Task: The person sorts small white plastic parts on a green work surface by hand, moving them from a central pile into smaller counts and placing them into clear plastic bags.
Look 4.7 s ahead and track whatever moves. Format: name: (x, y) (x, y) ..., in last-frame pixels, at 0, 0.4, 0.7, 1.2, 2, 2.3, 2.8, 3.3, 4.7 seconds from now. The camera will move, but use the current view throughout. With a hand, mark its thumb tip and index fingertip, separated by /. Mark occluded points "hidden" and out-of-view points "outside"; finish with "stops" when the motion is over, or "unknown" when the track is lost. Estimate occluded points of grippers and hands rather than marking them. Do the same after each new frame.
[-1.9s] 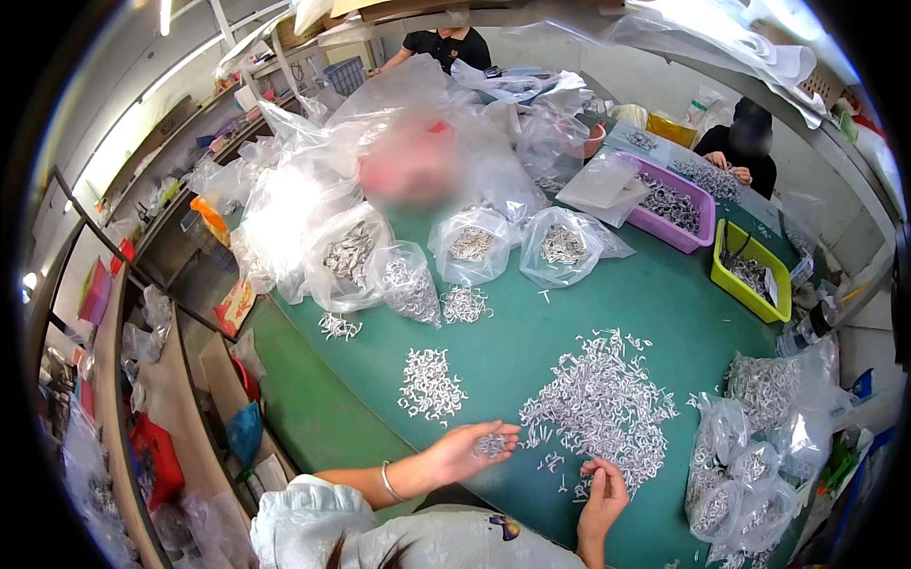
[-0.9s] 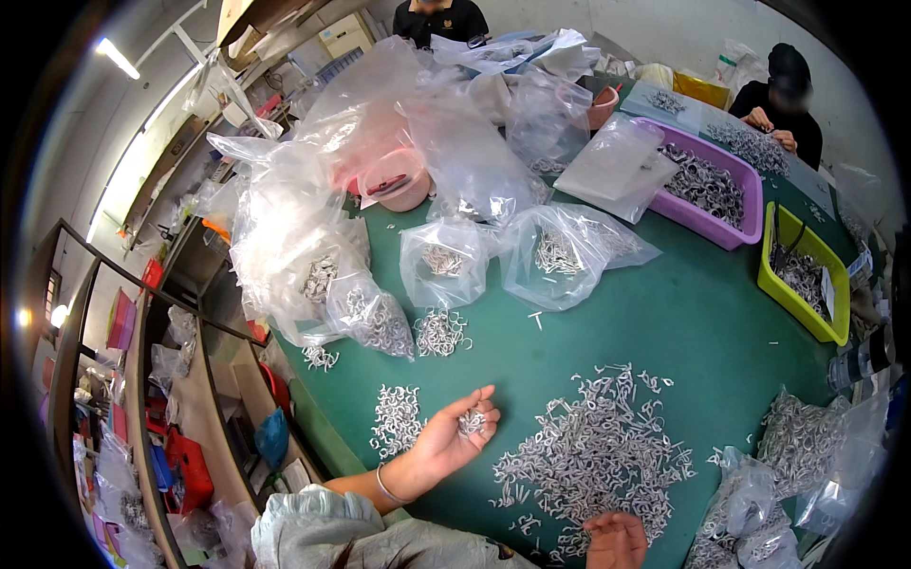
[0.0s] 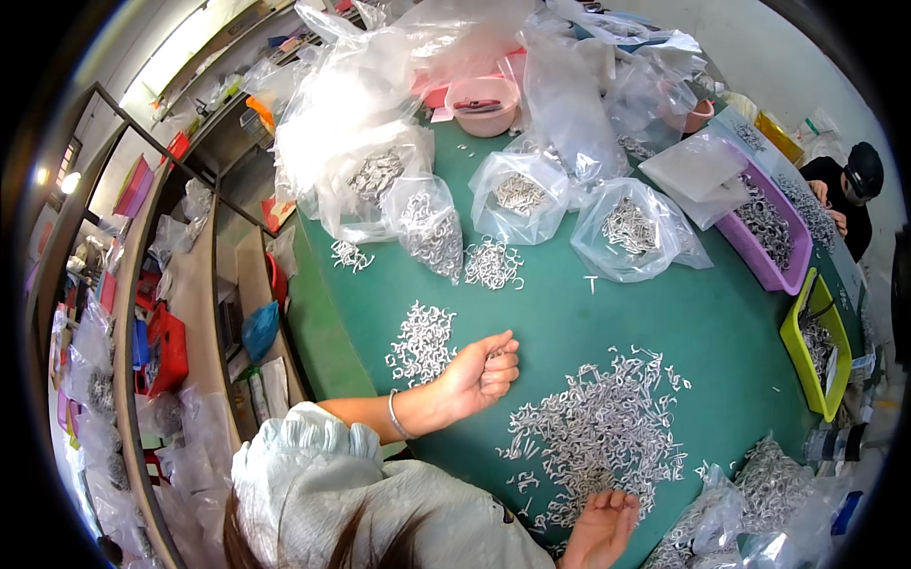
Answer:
large pile of small white plastic parts: (601, 435) (601, 435) (601, 435) (601, 435) (601, 435) (607, 439) (597, 445) (596, 456) (602, 439)
handful of small white plastic parts: (497, 356) (511, 378) hidden hidden hidden hidden hidden hidden hidden
left hand: (507, 332)/(510, 346) (523, 347)/(538, 357) (599, 479)/(605, 497) (595, 539)/(612, 543) (554, 445)/(569, 441) (607, 412)/(632, 390) (610, 403)/(636, 391) (604, 433)/(629, 425) (504, 494)/(546, 460)
right hand: (629, 511)/(631, 501) (625, 514)/(624, 499) (624, 508)/(618, 470) (599, 502)/(589, 493) outside/(724, 566) (610, 483)/(646, 462) (642, 440)/(662, 423) (665, 421)/(672, 420) (517, 501)/(545, 475)

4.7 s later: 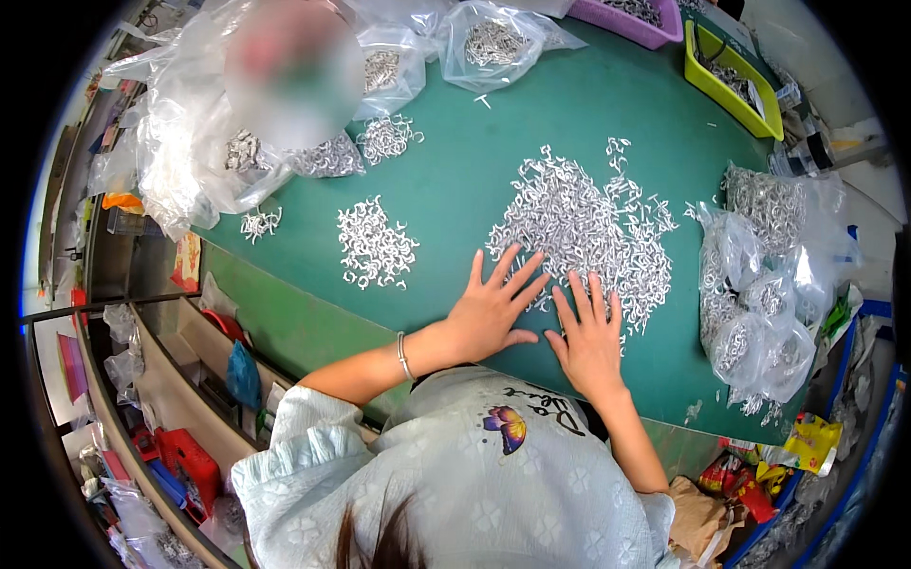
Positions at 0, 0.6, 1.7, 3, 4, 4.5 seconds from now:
left hand: (533, 333)/(547, 274) (558, 272)/(577, 231) (550, 261)/(557, 247) (525, 340)/(554, 307) (499, 339)/(520, 316) (534, 292)/(551, 271)
right hand: (549, 333)/(556, 291) (579, 257)/(586, 225) (589, 315)/(593, 297) (558, 350)/(566, 305) (553, 383)/(571, 336) (561, 372)/(579, 332)

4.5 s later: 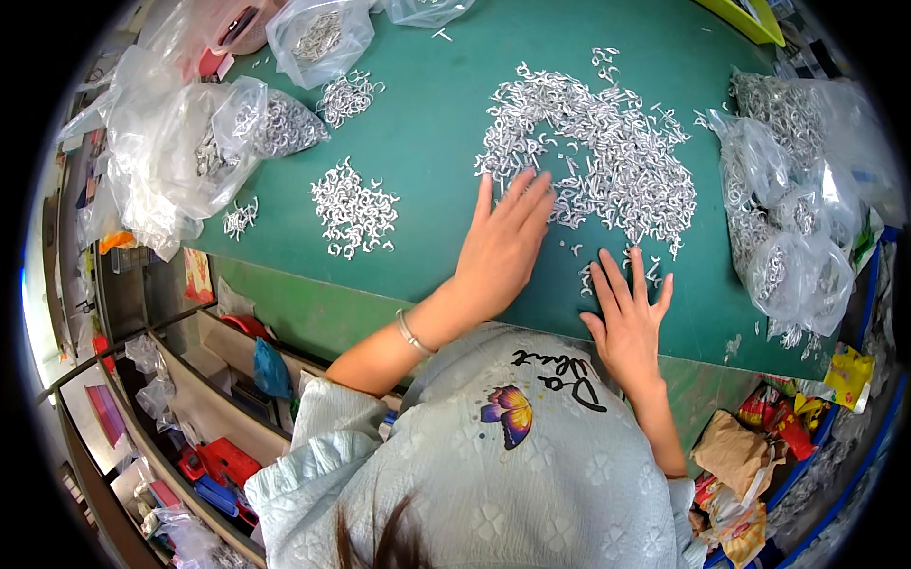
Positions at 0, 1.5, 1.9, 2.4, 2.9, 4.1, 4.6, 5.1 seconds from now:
left hand: (537, 230)/(552, 203) (559, 324)/(576, 305) (550, 341)/(572, 318) (539, 327)/(559, 307) (495, 270)/(504, 250) (528, 281)/(536, 269) (537, 297)/(553, 273) (504, 306)/(519, 291)
right hand: (582, 316)/(596, 268) (604, 336)/(615, 295) (575, 334)/(569, 291) (583, 313)/(590, 263) (543, 301)/(534, 260) (599, 293)/(597, 261) (604, 307)/(608, 267) unknown

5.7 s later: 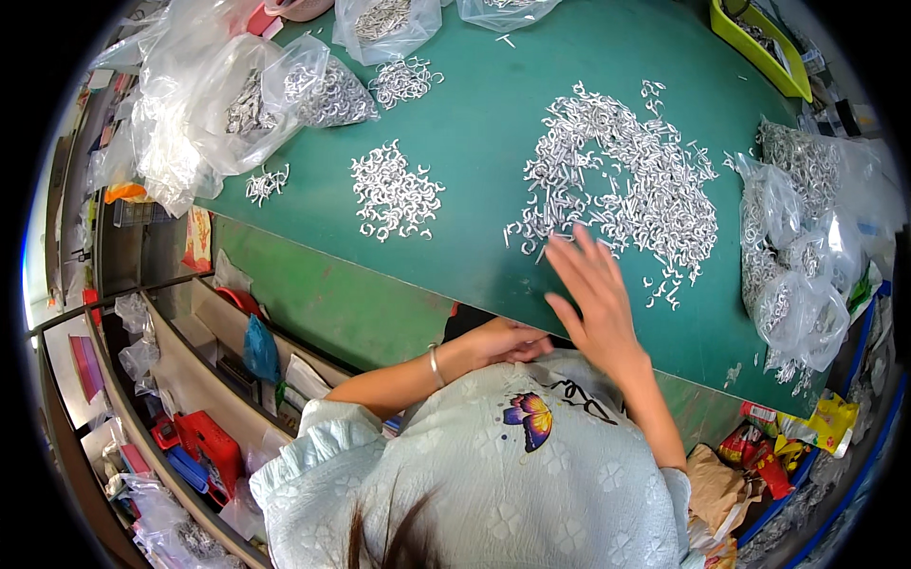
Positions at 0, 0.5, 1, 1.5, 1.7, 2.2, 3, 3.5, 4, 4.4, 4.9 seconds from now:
left hand: (545, 331)/(546, 347) (507, 285)/(519, 299) (516, 196)/(527, 204) (559, 242)/(561, 224) (578, 257)/(584, 239) (567, 250)/(577, 235) (545, 348)/(555, 364) (545, 339)/(565, 347) (545, 332)/(564, 342) (563, 339)/(581, 346) (624, 251)/(639, 257)
right hand: (544, 305)/(539, 257) (633, 277)/(631, 246) (537, 233)/(537, 183) (625, 285)/(633, 250) (605, 283)/(610, 243) (601, 305)/(615, 257) (588, 340)/(592, 307) (603, 345)/(619, 308) (569, 375)/(569, 343) (664, 251)/(672, 252) (657, 235)/(672, 203)

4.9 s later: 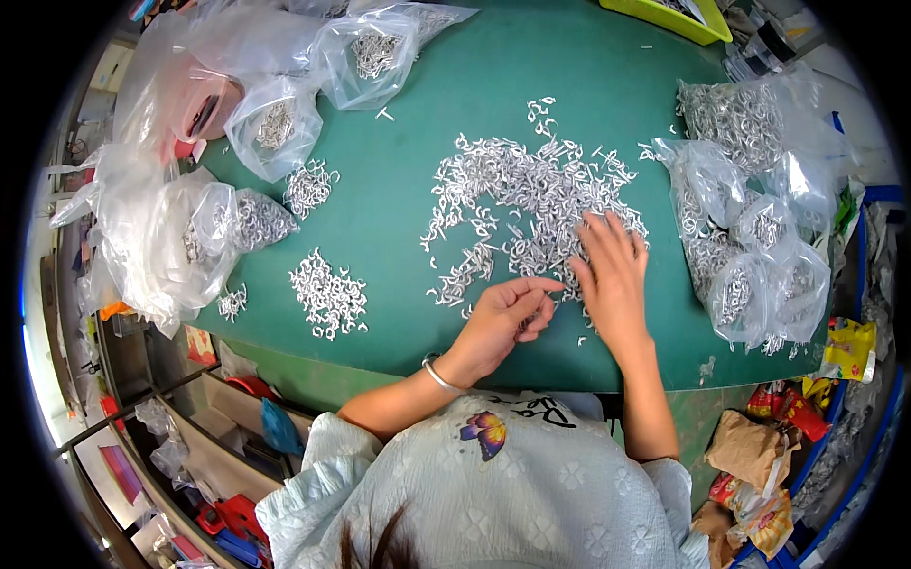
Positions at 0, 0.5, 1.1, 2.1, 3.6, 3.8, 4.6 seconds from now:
large pile of small white plastic parts: (535, 211) (540, 214) (543, 215) (540, 211) (539, 208) (537, 209) (541, 241)
handful of small white plastic parts: hidden hidden hidden (504, 299) (510, 282) (484, 239) hidden
left hand: (542, 294)/(561, 292) (550, 260)/(555, 246) (515, 260)/(518, 248) (546, 286)/(554, 272) (515, 246)/(535, 255) (518, 230)/(523, 222) (541, 180)/(539, 171)
right hand: (578, 262)/(584, 225) (590, 268)/(596, 237) (579, 311)/(580, 294) (557, 298)/(559, 285) (558, 291)/(564, 251) (565, 281)/(564, 249) (583, 179)/(589, 168)

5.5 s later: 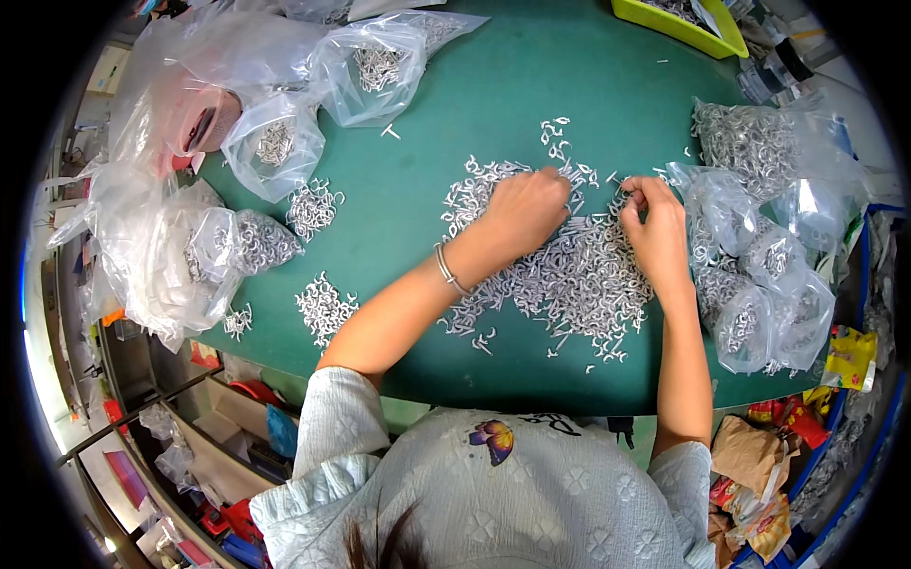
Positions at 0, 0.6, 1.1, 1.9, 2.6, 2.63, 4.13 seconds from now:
handful of small white plastic parts: hidden hidden hidden (559, 267) (562, 168) (562, 163) hidden
left hand: (561, 211)/(555, 201) (544, 211)/(552, 207) (557, 233)/(549, 220) (575, 237)/(584, 254) (592, 153)/(590, 160) (586, 147)/(586, 155) (586, 173)/(588, 183)
right hand: (632, 205)/(627, 193) (614, 214)/(626, 208) (623, 241)/(626, 241) (580, 256)/(578, 251) (636, 190)/(634, 182) (626, 190)/(628, 181) (627, 214)/(642, 210)

